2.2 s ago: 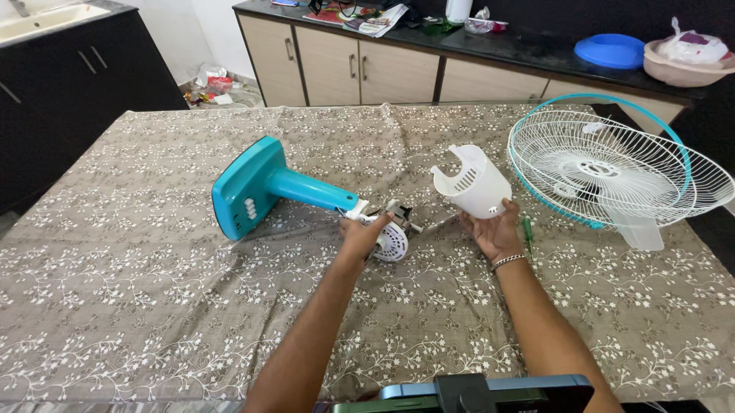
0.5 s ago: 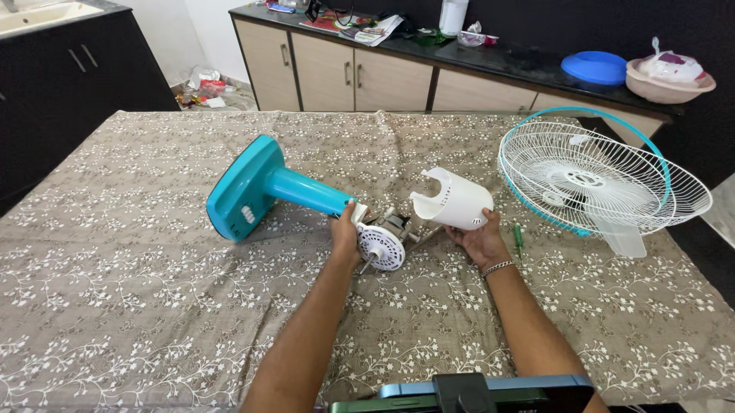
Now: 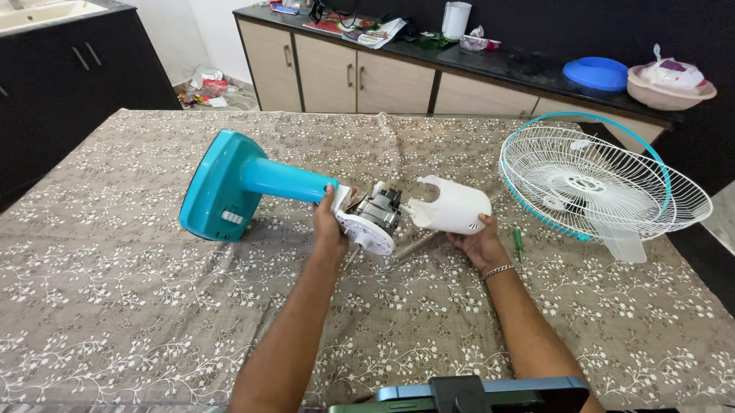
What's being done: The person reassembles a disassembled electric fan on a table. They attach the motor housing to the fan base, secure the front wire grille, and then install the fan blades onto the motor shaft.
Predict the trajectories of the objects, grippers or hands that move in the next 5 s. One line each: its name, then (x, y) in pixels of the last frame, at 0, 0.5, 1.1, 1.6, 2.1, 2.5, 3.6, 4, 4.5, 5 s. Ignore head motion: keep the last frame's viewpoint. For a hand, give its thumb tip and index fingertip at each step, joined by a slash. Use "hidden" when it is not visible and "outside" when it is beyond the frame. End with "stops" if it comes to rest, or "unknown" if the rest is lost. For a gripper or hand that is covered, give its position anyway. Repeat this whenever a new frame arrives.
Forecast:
teal fan base with stem and motor: (276, 180) (283, 180) (293, 184) (292, 183) (295, 178) (291, 176) (296, 180) (294, 187) (296, 183) (303, 181)
white plastic motor housing cover: (450, 206) (428, 214) (413, 225) (404, 226) (397, 230) (390, 226) (391, 237) (390, 233) stops
left hand: (329, 189)/(333, 187) (340, 190)/(349, 191) (350, 200)/(352, 203) (344, 196)/(356, 203) (347, 191)/(355, 199) (338, 184)/(354, 195) (345, 202)/(349, 205) (350, 206)/(354, 208) (353, 203)/(345, 204) (330, 216)/(318, 217)
right hand: (481, 211)/(464, 204) (458, 219)/(449, 197) (442, 214)/(436, 202) (436, 212)/(417, 206) (424, 203)/(409, 192) (420, 199)/(406, 186) (415, 211)/(402, 196) (415, 211)/(403, 200) (405, 224)/(397, 212) (394, 267)/(395, 211)

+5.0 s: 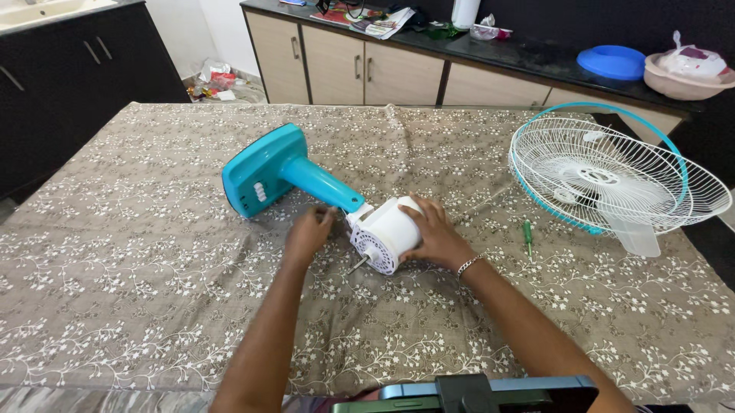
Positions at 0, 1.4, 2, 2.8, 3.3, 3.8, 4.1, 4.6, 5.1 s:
teal fan base with stem and motor: (308, 177) (295, 192) (285, 241) (295, 246) stops
white plastic motor housing cover: (390, 229) (393, 236) (401, 242) (405, 245) stops
left hand: (334, 211)/(322, 212) (366, 248)/(378, 202) (386, 239)/(375, 194) (375, 232)/(385, 197) (385, 229)/(382, 204) (393, 223)/(394, 198) (400, 231)/(392, 208) (388, 219)/(390, 210) (398, 234)/(395, 211)
right hand: (399, 263)/(400, 207) (400, 267)/(413, 205) (415, 232)/(424, 200) (410, 239)/(417, 222) (417, 233)/(422, 219) stops

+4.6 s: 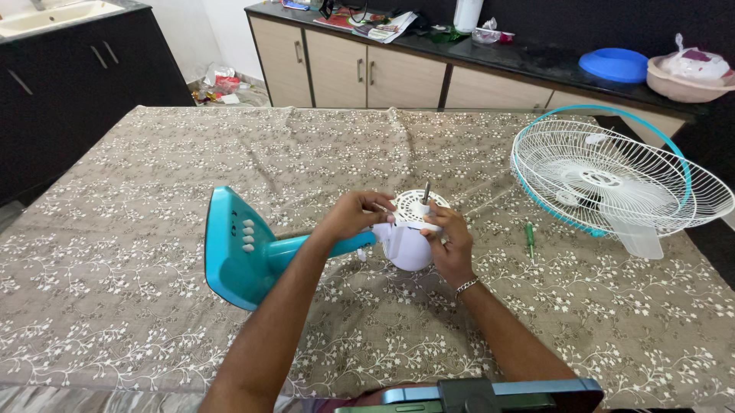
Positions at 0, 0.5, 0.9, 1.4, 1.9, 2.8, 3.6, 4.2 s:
left hand: (391, 219)/(392, 210) (400, 234)/(397, 211) (406, 230)/(400, 211) (404, 234)/(397, 212) (389, 223)/(394, 210) (384, 232)/(396, 210) (391, 230)/(394, 190) (397, 239)/(394, 195)
right hand: (420, 230)/(427, 217) (419, 230)/(427, 216) (419, 231)/(427, 216) (415, 234)/(424, 219) (415, 241)/(424, 224) (410, 241)/(423, 224) (409, 240)/(421, 215) (406, 249)/(445, 191)

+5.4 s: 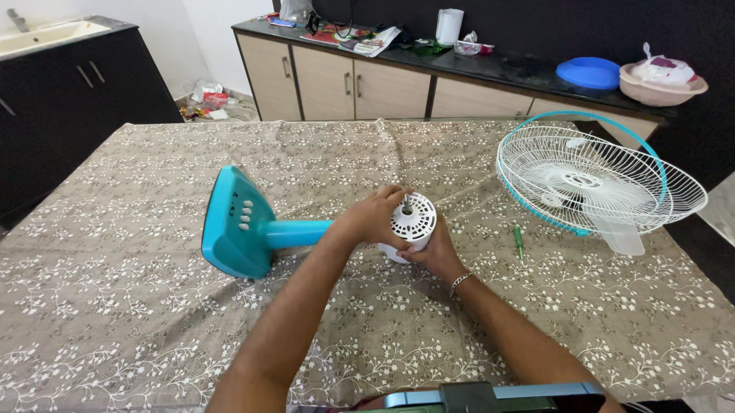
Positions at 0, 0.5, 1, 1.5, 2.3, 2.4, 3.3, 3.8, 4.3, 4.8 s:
left hand: (407, 253)/(411, 188) (411, 254)/(409, 188) (417, 253)/(407, 187) (421, 257)/(405, 190) (382, 211)/(388, 205) (383, 210)/(390, 205) (418, 240)/(415, 186) (416, 242)/(400, 185) stops
right hand: (397, 255)/(422, 205) (407, 261)/(424, 208) (451, 211)/(435, 203) (434, 200)/(423, 211) (436, 204)/(428, 205) (437, 204)/(428, 204) (456, 225)/(437, 214) (460, 223)/(438, 218) (402, 255)/(428, 214) (406, 254)/(425, 220)

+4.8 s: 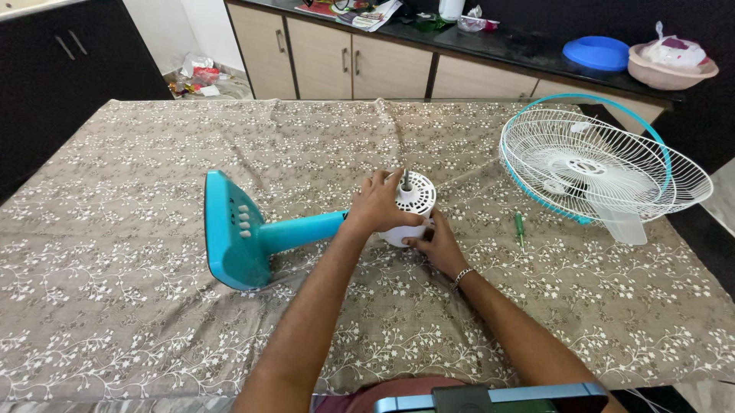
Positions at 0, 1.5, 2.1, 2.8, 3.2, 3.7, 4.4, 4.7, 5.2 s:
left hand: (418, 227)/(400, 171) (419, 244)/(404, 183) (410, 249)/(400, 174) (375, 230)/(360, 210) (387, 233)/(370, 182) (387, 228)/(370, 189) (389, 234)/(375, 191) (393, 233)/(379, 191) (395, 221)/(385, 180)
right hand: (405, 240)/(425, 205) (410, 245)/(425, 208) (403, 244)/(425, 208) (410, 235)/(439, 197) (397, 250)/(429, 200) (398, 250)/(433, 201) (402, 257)/(430, 207) (431, 242)/(441, 205) (560, 206)/(571, 197)

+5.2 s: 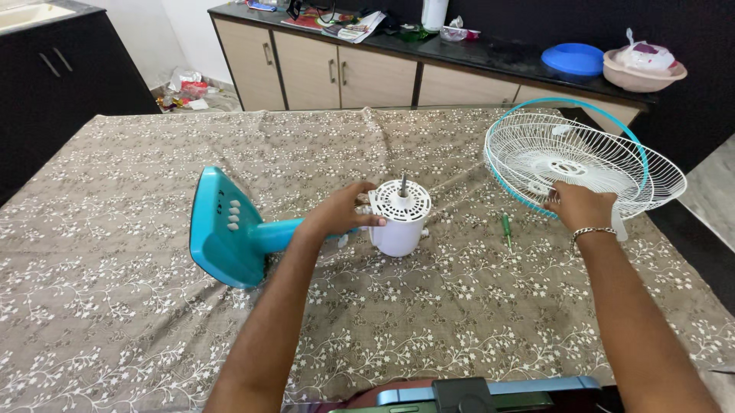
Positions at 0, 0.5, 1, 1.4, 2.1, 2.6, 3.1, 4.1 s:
all-white wire fan grille: (581, 166) (571, 162) (515, 114) (402, 163) (405, 194) (403, 203) (399, 207) (404, 210)
left hand: (384, 226)/(373, 187) (389, 219)/(382, 183) (386, 212)/(380, 183) (318, 176)/(349, 160) (275, 170)/(311, 154) (285, 165)/(317, 167) (280, 170)/(308, 168) (290, 183)/(296, 168)
right hand: (543, 208)/(553, 199) (554, 190)/(561, 186) (556, 180)/(577, 171) (491, 245)/(504, 241) (492, 269)/(493, 268) (525, 274)/(491, 237) (427, 197)/(427, 171) (398, 192)/(397, 190)

